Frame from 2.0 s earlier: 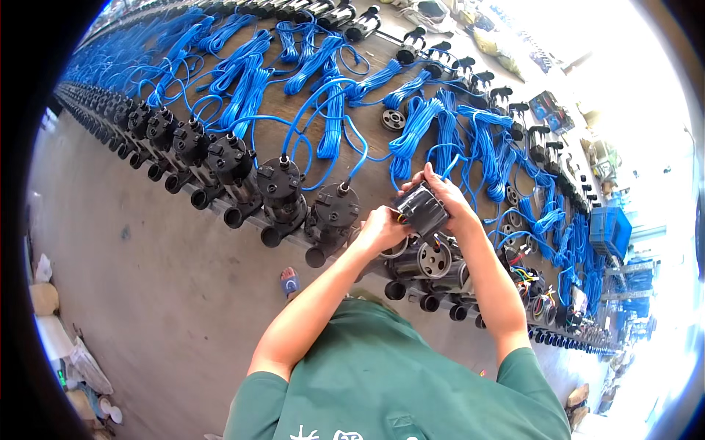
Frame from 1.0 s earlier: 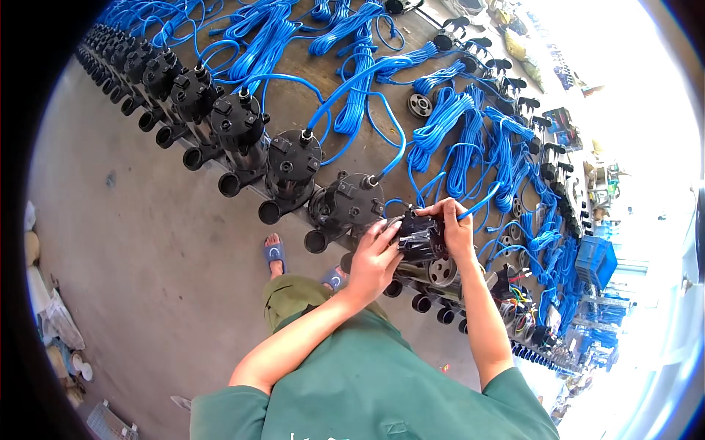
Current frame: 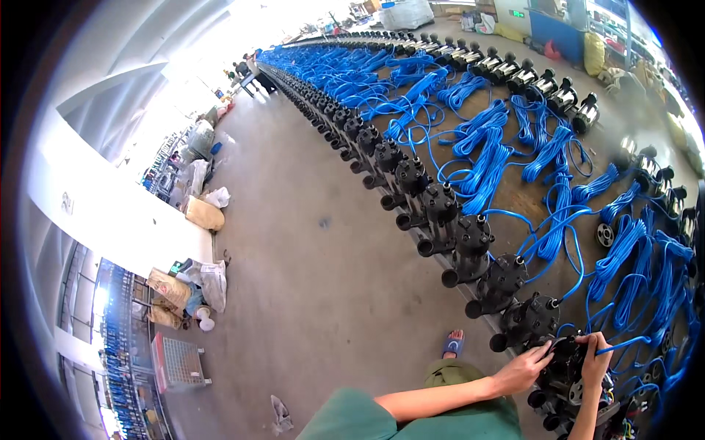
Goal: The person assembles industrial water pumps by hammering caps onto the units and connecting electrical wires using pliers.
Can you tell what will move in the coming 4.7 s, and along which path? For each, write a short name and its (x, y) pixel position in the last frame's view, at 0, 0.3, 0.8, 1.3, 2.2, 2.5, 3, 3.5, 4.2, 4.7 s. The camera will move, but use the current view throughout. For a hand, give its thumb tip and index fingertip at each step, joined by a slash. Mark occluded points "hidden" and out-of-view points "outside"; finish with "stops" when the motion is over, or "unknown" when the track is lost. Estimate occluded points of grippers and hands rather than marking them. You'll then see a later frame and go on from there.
black pump cap with blue cable: (566, 356) (565, 357) (567, 344) (573, 344) (560, 351) (560, 354) (561, 352) (570, 353) stops
steel-headed hammer: hidden hidden hidden hidden (591, 421) outside (565, 399) (562, 364) (610, 401) (589, 391)
left hand: (536, 368)/(551, 351) (545, 359)/(551, 336) (565, 360)/(568, 324) (567, 360)/(580, 332) (552, 353)/(566, 329) (554, 357)/(566, 333) (555, 358)/(569, 336) (556, 379)/(577, 338) stops
right hand: (591, 331)/(584, 341) (580, 327)/(578, 335) (572, 325)/(573, 330) (572, 332)/(578, 327) outside/(600, 438) outside (554, 408)/(557, 408) (552, 385)/(555, 396) (583, 397)/(579, 402) (569, 400)/(567, 409)

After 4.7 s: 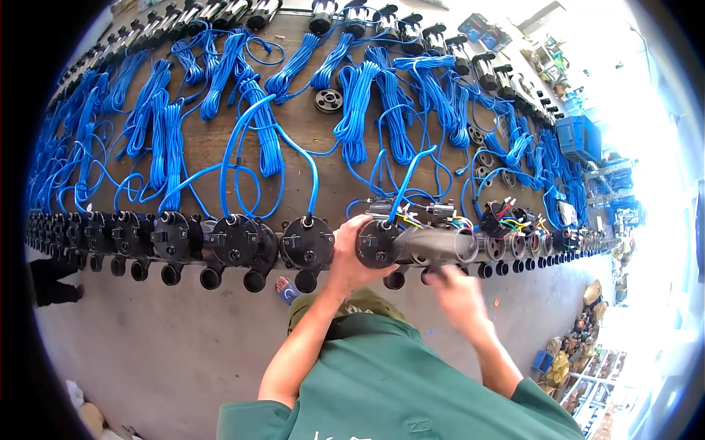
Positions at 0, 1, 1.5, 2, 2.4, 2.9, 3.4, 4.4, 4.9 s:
steel-headed hammer: (437, 249) (428, 285) (426, 272) (408, 288) (415, 285) (435, 278) (432, 282) (467, 261) (365, 259)
left hand: (393, 264)/(372, 218) (362, 295)/(333, 272) (349, 287)/(346, 279) (348, 286)/(345, 272) (349, 291)/(345, 280) (346, 289)/(342, 275) (352, 284)/(347, 276) (375, 288)/(331, 249) (384, 255)/(359, 227)
right hand: (426, 275)/(433, 278) (431, 307)/(433, 301) (422, 296)/(419, 310) (414, 305)/(418, 325) (417, 305)/(422, 322) (436, 294)/(436, 314) (428, 304)/(429, 318) (452, 278)/(451, 268) (379, 278)/(397, 278)

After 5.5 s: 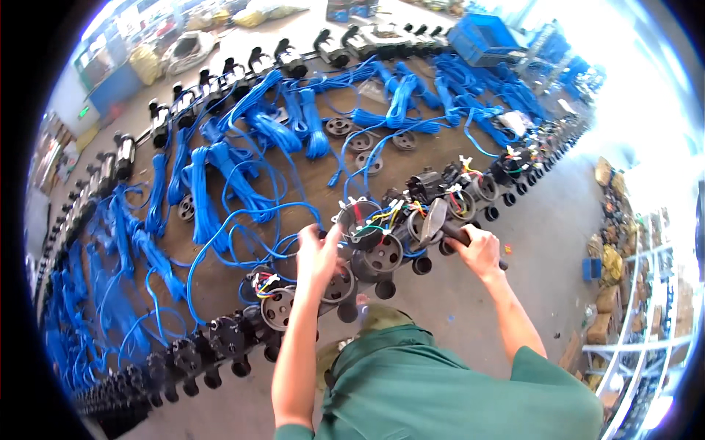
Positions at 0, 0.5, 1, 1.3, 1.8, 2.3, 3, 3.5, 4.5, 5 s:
black pump cap with blue cable: (258, 286) (254, 275) (270, 256) (275, 281) (269, 285) (279, 300) (275, 314) (263, 307) (277, 308) (279, 307)
steel-headed hammer: (439, 222) (435, 228) (440, 224) (440, 224) (440, 224) (440, 224) (440, 224) (440, 224) (450, 225) (357, 302)
left hand: (336, 235)/(324, 232) (258, 266)/(251, 269) (259, 262)/(253, 243) (271, 286)/(262, 267) (301, 288)/(293, 280) (297, 290)/(272, 286) (303, 321)/(274, 296) (276, 298)/(267, 278) (286, 312)/(270, 291) (288, 311)/(273, 290)
right hand: (449, 242)/(464, 238) (435, 238)/(449, 223) (309, 220)/(300, 242) (266, 232)/(264, 262) (250, 245)/(256, 261) (262, 251)/(270, 265) (268, 267)/(281, 268) (255, 290)/(260, 285) (460, 237)/(464, 227) (358, 328)/(364, 323)

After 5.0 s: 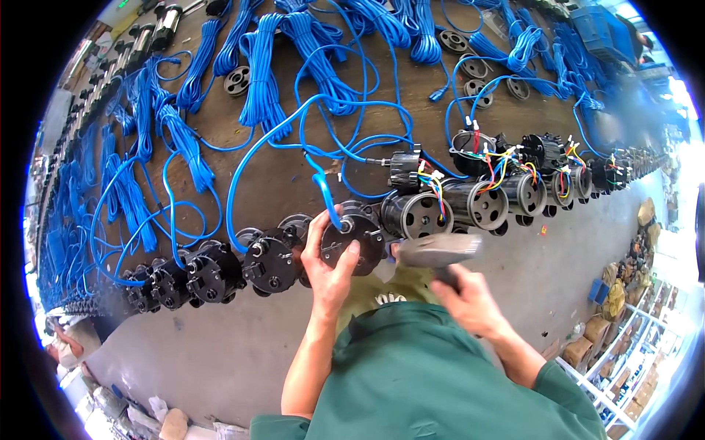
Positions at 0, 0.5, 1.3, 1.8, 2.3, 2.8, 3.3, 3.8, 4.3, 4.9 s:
steel-headed hammer: (437, 252) (438, 250) (419, 227) (431, 234) (495, 264) (507, 252) (444, 299) (403, 234) (497, 199) (503, 221)
left hand: (355, 245)/(338, 210) (356, 242)/(339, 211) (370, 243)/(328, 205) (390, 249)/(340, 209) (387, 248)/(338, 210) (387, 246)/(341, 206) (382, 245)/(338, 206) (385, 247)/(339, 206) (376, 270)/(338, 248) (380, 257)/(367, 241)
right hand: (432, 285)/(437, 279) (435, 289)/(438, 275) (424, 277)/(425, 256) (421, 285)/(422, 264) (433, 311)/(432, 289) (441, 295)/(441, 283) (409, 331)/(406, 313) (405, 269)/(419, 260) (499, 226)/(514, 219) (503, 245)/(503, 249)

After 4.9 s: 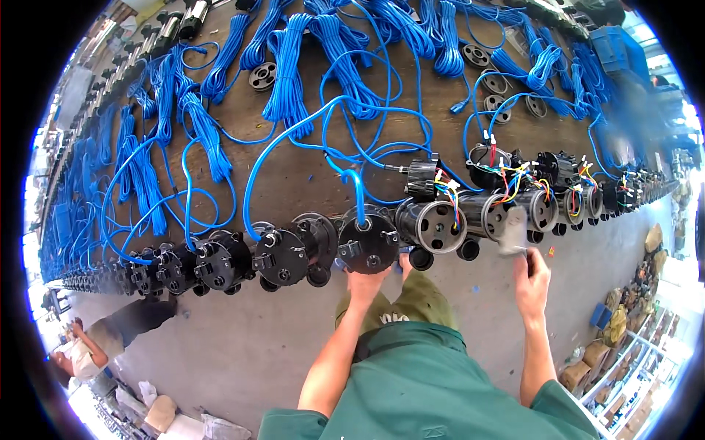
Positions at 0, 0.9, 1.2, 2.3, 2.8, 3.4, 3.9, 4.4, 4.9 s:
steel-headed hammer: (514, 234) (473, 277) (432, 295) (417, 296) (427, 291) (426, 346) (420, 320) (465, 287) (378, 263)
left hand: (390, 262)/(378, 245) (387, 270)/(378, 254) (387, 273)/(377, 261) (392, 267)/(381, 248) (392, 269)/(379, 243) (388, 262)/(379, 246) (390, 268)/(379, 259) (389, 262)/(381, 254) (395, 256)/(390, 258)
right hand: (513, 258)/(512, 262) (459, 306)/(463, 304) (433, 319)/(439, 314) (427, 310)/(433, 305) (428, 303)/(436, 301) (422, 320)/(430, 313) (426, 316)/(436, 312) (444, 308)/(443, 292) (398, 293)/(408, 283)

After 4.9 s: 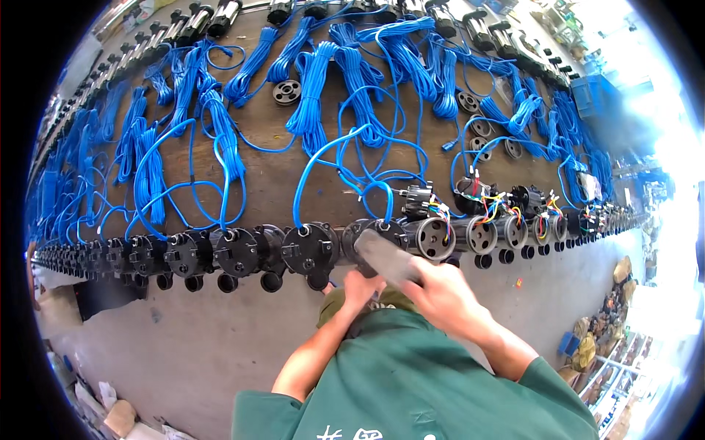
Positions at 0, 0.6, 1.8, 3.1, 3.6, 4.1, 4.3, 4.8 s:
black pump cap with blue cable: (419, 201) (419, 201) (419, 201) (409, 198) (465, 191) (467, 198) (457, 211) (457, 219)
steel-headed hammer: (388, 261) (437, 267) (432, 266) (511, 233) (525, 227) stops
left hand: (385, 270)/(379, 272) (379, 278)/(369, 263) (375, 278)/(369, 261) (399, 190)/(386, 187) (444, 197)/(442, 180) (456, 220)/(444, 209) (433, 225)/(423, 205) (438, 248)/(422, 223)
right hand: (406, 284)/(411, 278) (445, 281)/(438, 304) (428, 289)/(436, 303) (522, 245)/(531, 229) (474, 160)/(451, 176) (472, 159)/(459, 168) (463, 172)/(453, 181) (468, 180)/(460, 190)

